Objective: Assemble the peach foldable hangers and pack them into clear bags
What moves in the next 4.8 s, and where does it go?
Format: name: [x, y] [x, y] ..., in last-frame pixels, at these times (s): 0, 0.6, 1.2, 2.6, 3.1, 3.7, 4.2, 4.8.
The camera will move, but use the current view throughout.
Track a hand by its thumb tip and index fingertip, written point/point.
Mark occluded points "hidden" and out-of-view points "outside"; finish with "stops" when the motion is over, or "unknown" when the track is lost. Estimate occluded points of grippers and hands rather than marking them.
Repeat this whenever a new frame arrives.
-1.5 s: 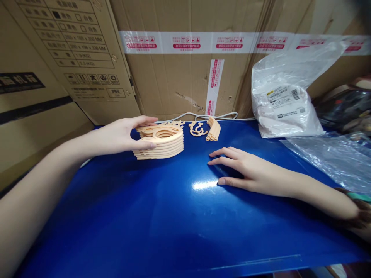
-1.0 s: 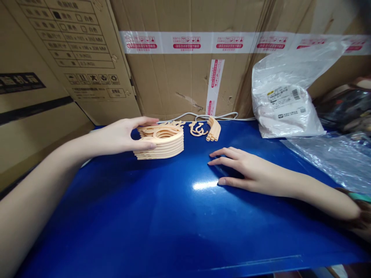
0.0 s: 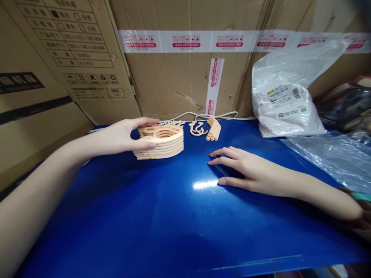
peach hanger hook: [196, 132] [196, 132] [196, 132] [196, 132] [196, 132] [191, 130] [201, 162] [209, 176]
left hand: [158, 144]/[159, 123] [158, 143]/[158, 123] [157, 144]/[159, 122] [201, 179]/[205, 156] [202, 181]/[203, 161] [201, 182]/[203, 162] [200, 178]/[197, 173] [201, 180]/[206, 173]
right hand: [219, 183]/[208, 166] [219, 184]/[208, 166] [219, 184]/[208, 166] [224, 170]/[215, 157] [212, 145]/[209, 143] [196, 134]/[198, 136] [207, 172]/[213, 173] [214, 139]/[216, 142]

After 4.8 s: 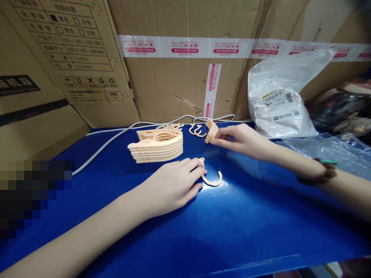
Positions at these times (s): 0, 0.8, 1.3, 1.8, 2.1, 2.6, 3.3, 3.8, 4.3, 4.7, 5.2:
peach hanger hook: [210, 179] [210, 181] [205, 167] [210, 178] [213, 178] [214, 174] [214, 144] [214, 147] stops
curved peach hanger arm: hidden [212, 128] [204, 189] [176, 184] [190, 168] [194, 168] [196, 170] [198, 169] [200, 168] [187, 172] [184, 173]
left hand: [202, 183]/[206, 176] [201, 183]/[208, 177] [200, 159]/[199, 169] [201, 160]/[198, 172] [194, 166]/[187, 178] [196, 171]/[188, 173] [196, 176]/[187, 178] [194, 177]/[191, 179] [201, 173]/[194, 178] [201, 172]/[198, 178] [204, 174]/[196, 177]
right hand: [213, 142]/[215, 145] [217, 125]/[216, 127] [208, 186]/[204, 181] [210, 169]/[204, 170] [214, 167]/[212, 167] [215, 162]/[211, 163] [208, 153]/[208, 159] [209, 159]/[211, 149] [211, 157]/[213, 148] [212, 158]/[216, 151] [211, 162]/[216, 152]

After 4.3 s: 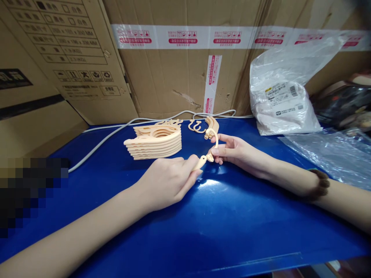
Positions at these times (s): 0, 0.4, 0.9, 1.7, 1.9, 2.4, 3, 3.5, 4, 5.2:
peach hanger hook: [214, 142] [215, 144] [215, 144] [217, 145] [217, 146] [216, 148] [210, 148] [207, 151] [207, 152] [202, 148]
curved peach hanger arm: [198, 164] [185, 169] [181, 170] [180, 169] [179, 169] [179, 170] [186, 184] [186, 189] [185, 189] [181, 188]
curved peach hanger arm: hidden hidden hidden hidden hidden hidden [216, 127] [215, 128] [214, 123] [233, 124]
left hand: [199, 170]/[192, 175] [199, 169]/[196, 175] [202, 171]/[194, 174] [197, 171]/[193, 176] [194, 173]/[194, 176] [195, 175]/[195, 177] [209, 174]/[206, 178] [209, 174]/[207, 177] [208, 174]/[207, 177] [207, 172]/[205, 172]
right hand: [210, 154]/[212, 144] [210, 154]/[215, 147] [209, 159]/[215, 148] [207, 156]/[217, 150] [208, 156]/[217, 149] [207, 162]/[219, 152] [217, 123]/[220, 130] [207, 120]/[219, 126] [205, 124]/[219, 128] [223, 118]/[219, 121]

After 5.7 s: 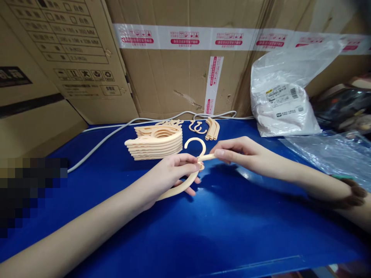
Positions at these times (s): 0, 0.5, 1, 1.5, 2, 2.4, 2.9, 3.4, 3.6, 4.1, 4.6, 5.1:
peach hanger hook: [200, 148] [197, 148] [201, 149] [202, 150] [201, 149] [202, 149] [204, 149] [205, 150] [205, 150] [205, 152] stops
curved peach hanger arm: [179, 188] [178, 188] [179, 188] [179, 189] [179, 189] [179, 188] [180, 189] [181, 189] [181, 189] [182, 189] [183, 189] [187, 187]
curved peach hanger arm: [219, 154] [225, 169] [222, 167] [222, 169] [222, 172] [222, 174] [222, 176] [222, 176] [222, 176] [223, 164] [217, 159] [212, 152]
left hand: [203, 168]/[204, 169] [203, 163]/[202, 169] [205, 165]/[207, 168] [206, 169]/[204, 171] [206, 168]/[202, 171] [205, 168]/[203, 172] [210, 170]/[205, 172] [204, 169]/[205, 173] [204, 170]/[206, 173] [209, 173]/[207, 174] [214, 174]/[207, 175] [210, 176]/[210, 178]
right hand: [214, 154]/[222, 166] [221, 178]/[222, 178] [216, 174]/[217, 171] [213, 177]/[213, 174] [212, 179]/[212, 178] [213, 181]/[208, 182] [213, 182]/[209, 185] [213, 183]/[209, 185] [213, 183]/[210, 186] [214, 177]/[217, 165] [214, 172]/[211, 153] [215, 173]/[208, 167]

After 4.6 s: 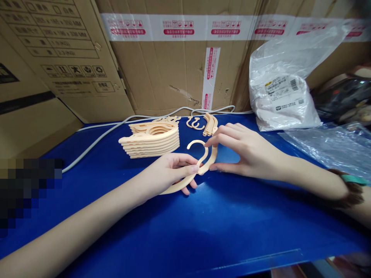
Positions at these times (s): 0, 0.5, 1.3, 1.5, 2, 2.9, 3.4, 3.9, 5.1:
peach hanger hook: [202, 148] [201, 151] [208, 154] [210, 151] [214, 157] [210, 152] [211, 149] [210, 150] [214, 147]
curved peach hanger arm: [179, 186] [183, 184] [199, 183] [203, 180] [216, 173] [211, 170] [212, 167] [212, 167] [215, 168]
curved peach hanger arm: [213, 154] [208, 148] [213, 151] [214, 149] [214, 149] [212, 148] [214, 145] [214, 145] [215, 139]
small peach hanger end clip: hidden hidden hidden hidden hidden hidden hidden [169, 117] [192, 161]
left hand: [210, 170]/[204, 172] [206, 172]/[207, 174] [207, 189]/[212, 178] [203, 185]/[208, 177] [197, 173]/[202, 170] [171, 101]/[166, 109] [174, 122]/[166, 121] [175, 120]/[170, 121] [190, 161]/[185, 174]
right hand: [211, 168]/[208, 149] [211, 169]/[205, 163] [212, 161]/[215, 162] [215, 157]/[217, 159] [221, 150]/[218, 156] [210, 171]/[211, 168] [209, 169]/[214, 172] [209, 169]/[215, 171] [215, 171]/[216, 169]

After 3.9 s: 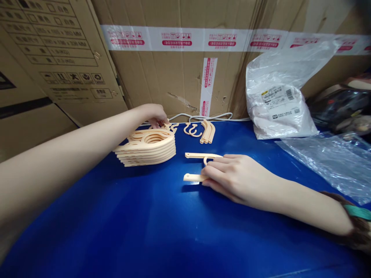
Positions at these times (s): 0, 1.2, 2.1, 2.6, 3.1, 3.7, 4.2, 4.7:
curved peach hanger arm: [209, 156] [211, 149] [210, 148] [213, 149] [210, 145] [209, 147] stops
small peach hanger end clip: [166, 124] [187, 172] [180, 170] [181, 172] [180, 174] [180, 177] stops
left hand: [172, 127]/[168, 128] [184, 172]/[179, 185] [181, 174]/[172, 185] [181, 176]/[171, 188] [182, 175]/[171, 191] [185, 185]/[172, 192] [185, 184]/[174, 187] [185, 182]/[174, 188]
right hand: [204, 181]/[211, 183] [211, 182]/[212, 181] [206, 179]/[202, 176] [208, 180]/[203, 179] [203, 182]/[202, 179] [205, 182]/[200, 179] [202, 184]/[191, 177] [203, 184]/[191, 176]

